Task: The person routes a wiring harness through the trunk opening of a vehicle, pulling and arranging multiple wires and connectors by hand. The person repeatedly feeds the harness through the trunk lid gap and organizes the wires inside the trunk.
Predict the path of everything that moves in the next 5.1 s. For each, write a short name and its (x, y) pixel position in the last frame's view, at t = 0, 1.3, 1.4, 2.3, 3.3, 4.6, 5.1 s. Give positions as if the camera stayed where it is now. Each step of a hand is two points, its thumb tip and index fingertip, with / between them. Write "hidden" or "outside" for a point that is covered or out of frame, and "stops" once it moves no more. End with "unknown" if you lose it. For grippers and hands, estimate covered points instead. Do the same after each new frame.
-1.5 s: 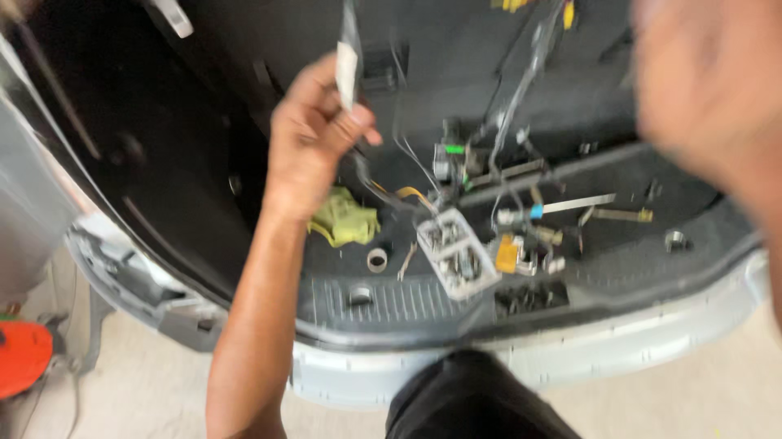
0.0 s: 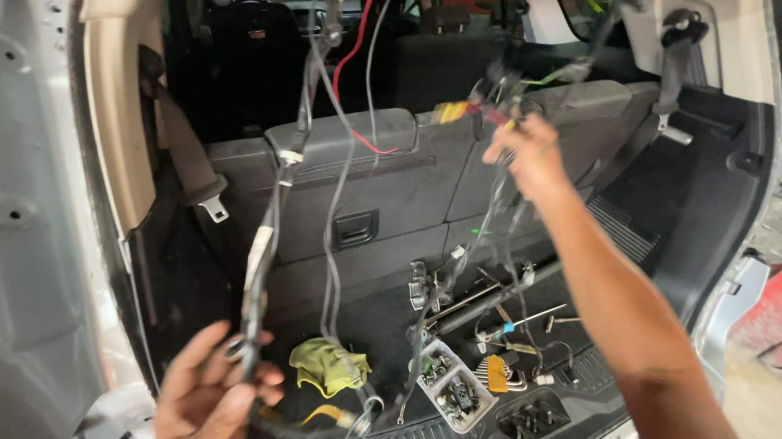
black wiring harness with yellow connectors: (257, 305) (308, 311) (313, 311) (399, 333) (342, 278) (346, 334) (362, 394)
black wiring harness with green wire: (519, 110) (452, 138) (467, 139) (453, 164) (453, 164) (610, 181) (454, 226)
left hand: (242, 394)/(219, 335) (320, 361)/(288, 329) (327, 364)/(295, 332) (466, 378)/(459, 356) (359, 338)/(363, 298) (285, 365)/(312, 357) (215, 431)/(253, 411)
right hand: (497, 128)/(499, 116) (459, 267)/(452, 245) (466, 245)/(457, 215) (510, 320)/(485, 313) (441, 320)/(437, 257) (588, 205)/(594, 174) (576, 253)/(572, 243)

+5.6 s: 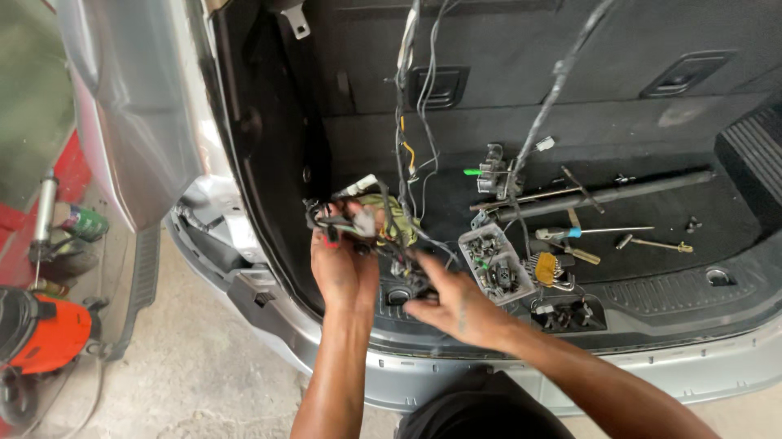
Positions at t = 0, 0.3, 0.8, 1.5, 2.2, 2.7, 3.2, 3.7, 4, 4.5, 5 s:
black wiring harness with yellow connectors: (397, 226) (418, 244) (408, 250) (410, 219) outside outside outside outside outside outside outside
left hand: (328, 211)/(340, 212) (380, 266)/(389, 264) (367, 281)/(374, 270) (386, 292)/(388, 272) (411, 96)/(402, 44) outside outside outside outside outside outside
right hand: (408, 308)/(410, 248) (477, 261)/(464, 245) (485, 346)/(466, 326) (435, 213)/(421, 202) (408, 23)/(417, 32) outside outside outside outside unknown

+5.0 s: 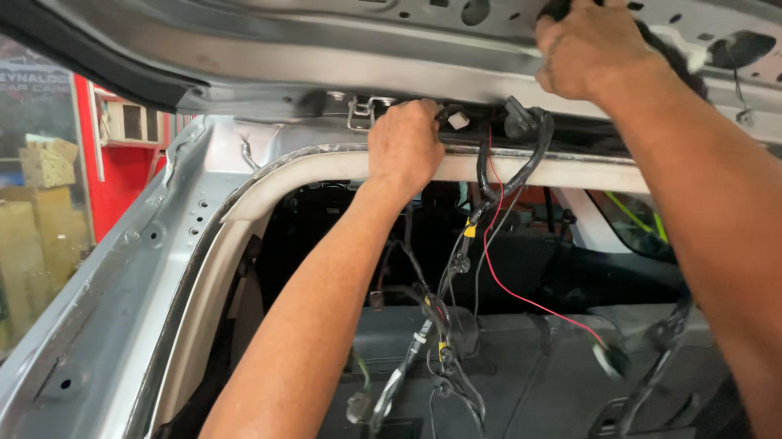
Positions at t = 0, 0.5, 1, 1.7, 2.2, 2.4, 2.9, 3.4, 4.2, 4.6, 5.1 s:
black wiring harness with yellow connectors: (440, 305) (435, 300) (425, 290) (411, 292) (443, 301) (432, 294) (415, 290) (431, 286) (430, 289) (437, 288) (445, 285)
left hand: (430, 129)/(431, 125) (428, 131)/(441, 107) (420, 129)/(434, 117) (425, 134)/(430, 130) (442, 130)/(449, 102) (437, 119)/(439, 99) (422, 116)/(427, 112) (450, 130)/(457, 120) (455, 123)/(438, 121) (443, 116)/(431, 113) (454, 131)/(455, 116)
right hand: (540, 71)/(554, 34) (522, 137)/(541, 129) (495, 140)/(468, 127) (477, 141)/(457, 133) (521, 144)/(487, 133) (515, 148)/(481, 130) (480, 147)/(464, 139) (483, 152)/(466, 142) (480, 169)/(471, 149) (482, 155)/(476, 141) (461, 171)/(459, 146)

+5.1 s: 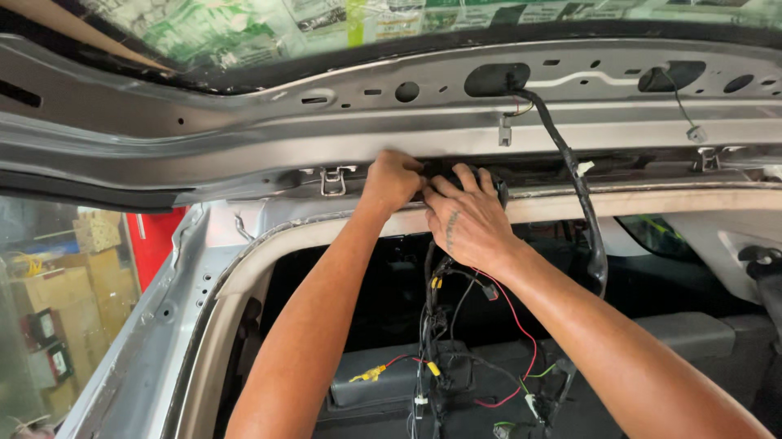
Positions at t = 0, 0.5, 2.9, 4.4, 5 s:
black wiring harness with yellow connectors: (433, 323) (432, 325) (440, 326) (435, 317) (381, 299)
left hand: (426, 177)/(426, 163) (417, 173)/(424, 168) (431, 152)/(430, 154) (432, 246)/(424, 235) (398, 183)/(391, 176)
right hand: (431, 217)/(428, 193) (479, 109)/(476, 74) (478, 116)/(506, 86) (486, 95)/(477, 85) (486, 90)/(483, 81)

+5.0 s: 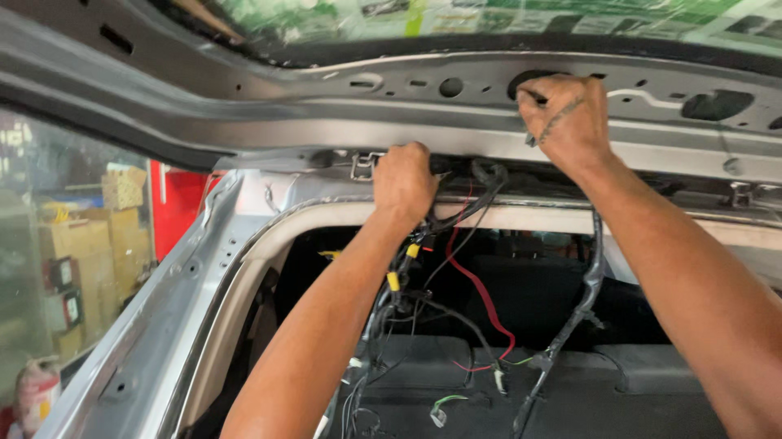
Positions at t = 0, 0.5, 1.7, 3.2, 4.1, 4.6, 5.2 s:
black wiring harness with yellow connectors: (393, 287) (398, 280) (507, 301) (431, 280) (421, 273) stops
left hand: (426, 176)/(419, 169) (418, 153)/(421, 148) (534, 232)/(533, 217) (456, 182)/(457, 178) (450, 199)/(462, 188) (467, 178)/(453, 177) (449, 172)/(443, 165)
right hand: (526, 96)/(524, 86) (573, 97)/(566, 75) (569, 101)/(579, 82) (565, 85)/(566, 69) (587, 142)/(590, 126) (581, 154)/(571, 127) (554, 111)/(552, 91)

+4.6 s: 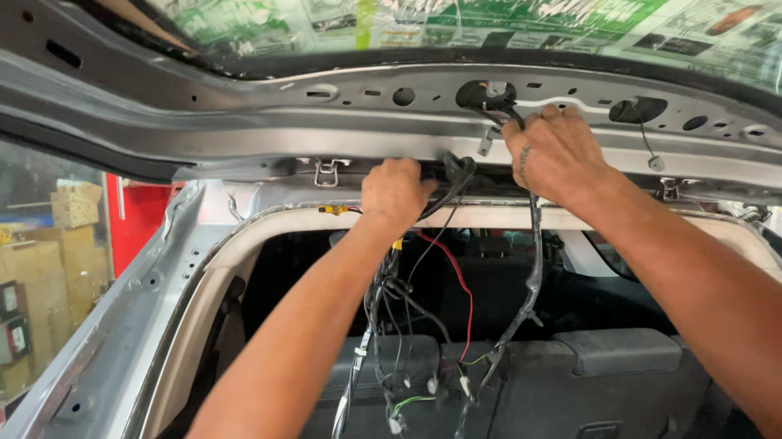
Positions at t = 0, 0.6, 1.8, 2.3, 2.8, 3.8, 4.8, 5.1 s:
black wiring harness with yellow connectors: (386, 271) (389, 274) (395, 270) (398, 265) (396, 267) (372, 288) (403, 232) (456, 224)
left hand: (427, 181)/(414, 181) (410, 176)/(405, 170) (414, 169)/(402, 164) (405, 173)/(399, 170) (402, 159)/(400, 158) (354, 214)/(348, 190) (411, 244)/(407, 208) (479, 235)/(478, 208)
right hand: (528, 156)/(518, 132) (503, 117)/(500, 100) (510, 101)/(515, 112) (534, 98)/(538, 106) (528, 78)/(543, 89) (558, 133)/(560, 121) (555, 127)/(560, 115) (536, 120)/(541, 107)

